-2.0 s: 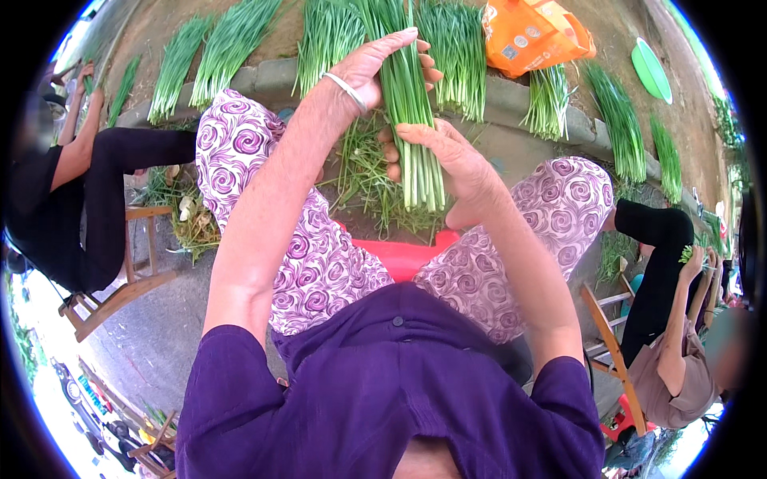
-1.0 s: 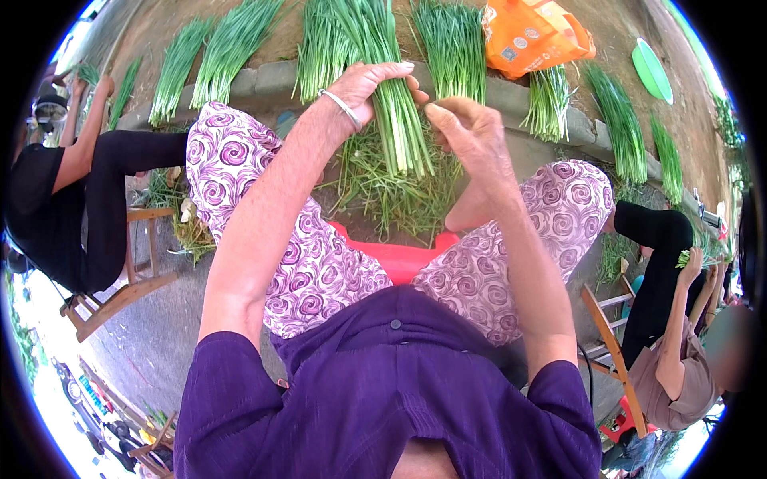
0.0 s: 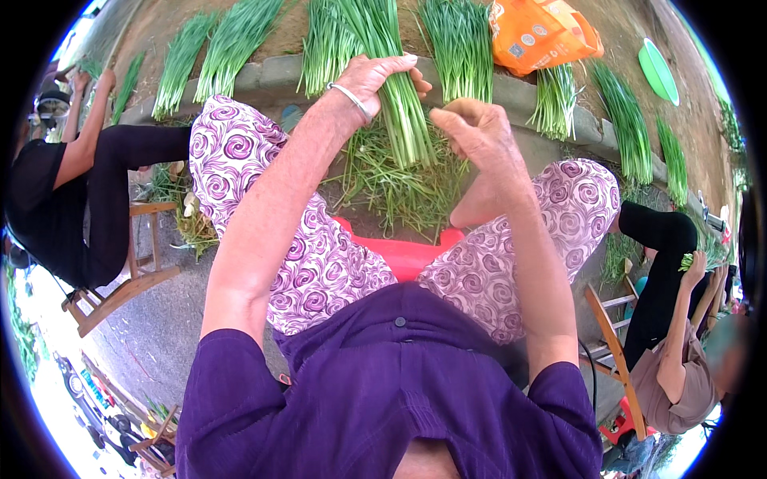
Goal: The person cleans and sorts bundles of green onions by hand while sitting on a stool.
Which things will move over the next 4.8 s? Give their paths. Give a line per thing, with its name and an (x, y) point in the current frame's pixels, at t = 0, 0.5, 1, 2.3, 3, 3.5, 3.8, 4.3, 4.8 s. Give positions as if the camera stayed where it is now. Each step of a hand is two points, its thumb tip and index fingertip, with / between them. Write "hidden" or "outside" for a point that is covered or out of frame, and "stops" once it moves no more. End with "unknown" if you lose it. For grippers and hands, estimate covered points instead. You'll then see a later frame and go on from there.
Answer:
bunch of green onions: (393, 74) (409, 65) (406, 61) (432, 84) (428, 89) stops
left hand: (413, 56)/(415, 66) (432, 68)/(439, 66) (428, 81)/(435, 79) (437, 111)/(443, 122) (440, 116)/(448, 112) (434, 103)/(446, 106) (432, 106)/(441, 105) (429, 113)/(433, 107) (431, 113)/(433, 106)
right hand: (436, 115)/(440, 126) (398, 132)/(392, 141) (423, 128)/(423, 142) (445, 95)/(434, 113) (447, 93)/(444, 111) (448, 96)/(451, 110) (444, 98)/(450, 113) (446, 103)/(453, 118) (450, 106)/(454, 117)

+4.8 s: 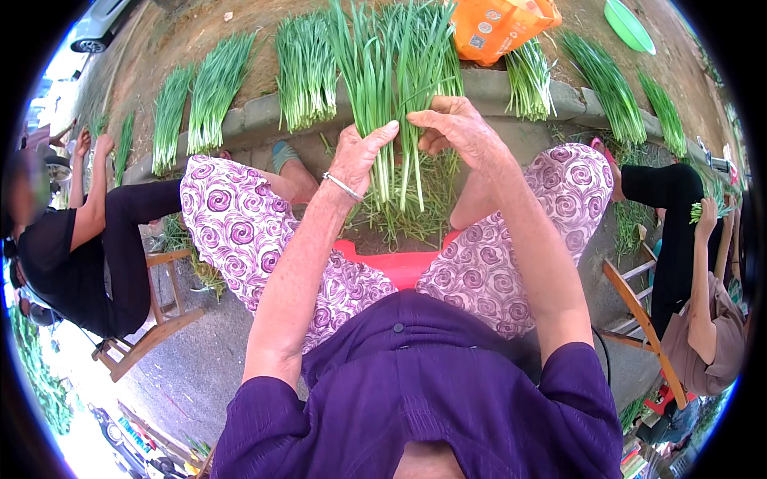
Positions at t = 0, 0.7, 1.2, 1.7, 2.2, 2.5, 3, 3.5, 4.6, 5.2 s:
bunch of green onions: (386, 103) (387, 105) (391, 109) (420, 131) (420, 151) (410, 189) (380, 175) (353, 193) (341, 187) (354, 179)
left hand: (396, 127)/(398, 119) (396, 127)/(403, 125) (404, 132)/(413, 133) (432, 173)/(438, 170) (341, 295)/(355, 268) (346, 302)/(360, 282) (329, 231)/(324, 256) (310, 253)/(298, 269) (301, 254)/(297, 262) (301, 259)/(291, 268)
right hand: (412, 116)/(419, 125) (409, 123)/(413, 124) (409, 121)/(416, 129) (422, 97)/(396, 94) (360, 174)/(341, 163) (356, 234)/(341, 217) (594, 166)/(585, 150) (568, 173)/(555, 159) (510, 132)/(498, 128) (444, 126)/(430, 126)

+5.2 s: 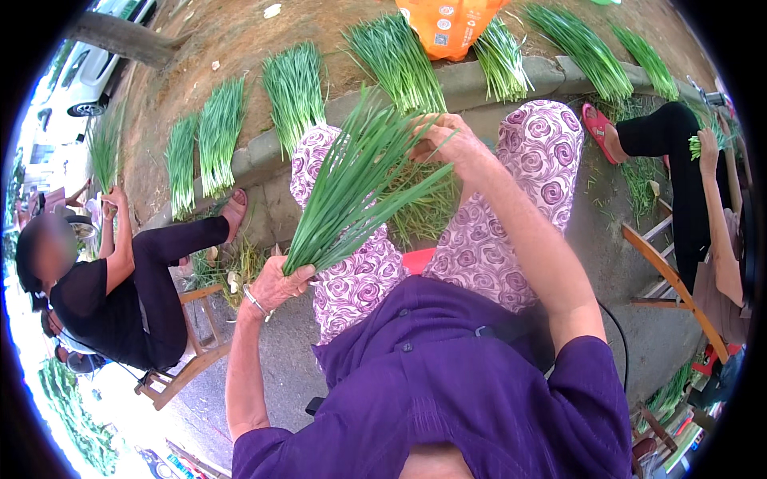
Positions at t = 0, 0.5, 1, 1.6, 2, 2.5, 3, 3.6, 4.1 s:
bunch of green onions: (350, 192) (379, 212) (353, 193) (341, 206) (343, 195) (342, 190) (329, 188) (320, 163) (329, 158)
left hand: (314, 269)/(308, 280) (313, 270)/(304, 262) (307, 265)/(301, 271) (284, 236)/(285, 214) (279, 239)/(279, 219) (279, 244)/(276, 221) (276, 248)/(271, 225) (273, 236)/(267, 216) (280, 236)/(275, 215)
right hand: (418, 126)/(407, 130) (417, 129)/(401, 127) (433, 117)/(418, 114) (450, 111)/(439, 111) (460, 108)/(448, 105) (465, 108)/(453, 104) (468, 107)/(459, 104) (464, 102)/(453, 99) (444, 109)/(431, 110)

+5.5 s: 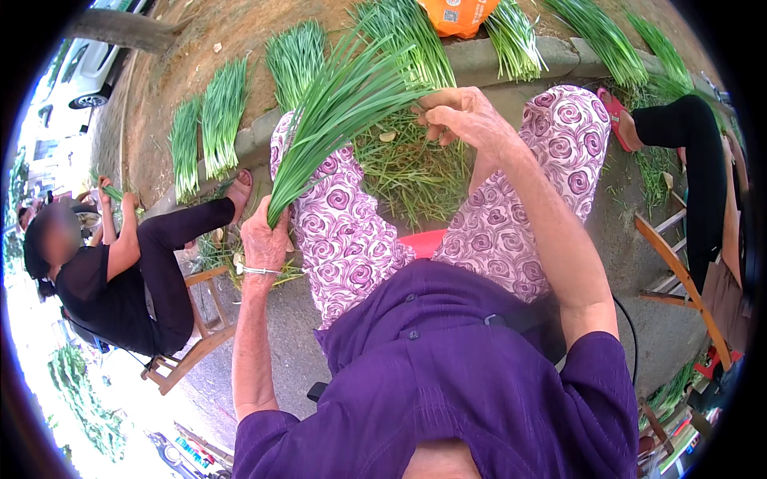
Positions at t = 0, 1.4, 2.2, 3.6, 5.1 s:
bunch of green onions: (321, 129) (325, 139) (330, 150) (229, 164) (381, 73)
left hand: (287, 206)/(280, 200) (281, 212)/(271, 193) (275, 213)/(265, 192) (215, 131)/(239, 123) (382, 64)/(412, 68)
right hand: (431, 113)/(420, 111) (467, 82)/(459, 85) (467, 66)/(455, 66) (444, 88)/(433, 88) (404, 136)/(406, 159)

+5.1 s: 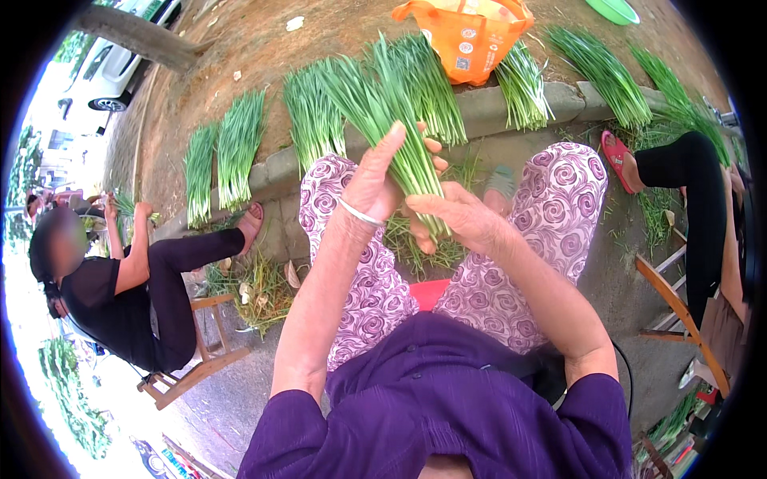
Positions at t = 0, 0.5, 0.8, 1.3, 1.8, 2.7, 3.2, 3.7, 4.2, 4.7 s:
bunch of green onions: (395, 134) (403, 137) (413, 142) (352, 111) (315, 57) (340, 113) (343, 109) hidden hidden hidden
left hand: (397, 126)/(424, 129) (427, 157)/(439, 155) (433, 153)/(445, 155) (368, 97)/(376, 104) (322, 35)/(326, 40) (352, 133)/(336, 138) (360, 120)/(361, 122) (408, 101)/(404, 106) (436, 118)/(407, 118) (418, 109)/(412, 113)
right hand: (413, 198)/(414, 219) (414, 197)/(409, 199) (421, 184)/(413, 210) (411, 212)/(404, 226) (410, 238)/(410, 234) (411, 253)/(403, 229) (414, 254)/(406, 229) (418, 252)/(417, 230) (421, 248)/(419, 228) (424, 248)/(425, 228)

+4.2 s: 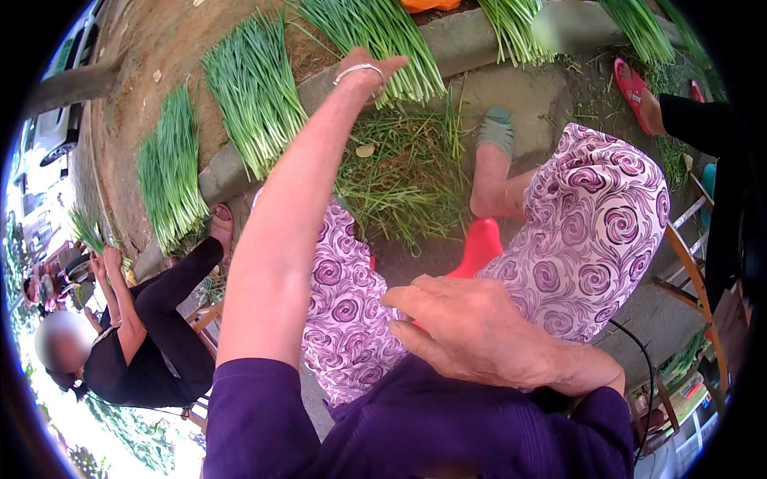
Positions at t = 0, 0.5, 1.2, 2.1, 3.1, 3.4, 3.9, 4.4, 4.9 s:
bunch of green onions: hidden (354, 30) (340, 28) (329, 17) (382, 210) (451, 171) (459, 169) (474, 181) (467, 180)
left hand: (404, 63)/(365, 68) (378, 55)/(370, 61) (367, 39)/(363, 49) outside/(336, 7) (396, 232)/(425, 224) (452, 287)/(453, 263) (464, 281)/(465, 246) (397, 240)/(431, 213) (447, 249)/(430, 222)
right hand: (403, 329)/(397, 303) (407, 329)/(405, 302) (405, 330)/(407, 308) (408, 329)/(412, 309) (429, 205)/(391, 209) (443, 171)/(397, 151) (426, 178)/(404, 149) (454, 141)/(423, 124) (439, 135)/(425, 124)

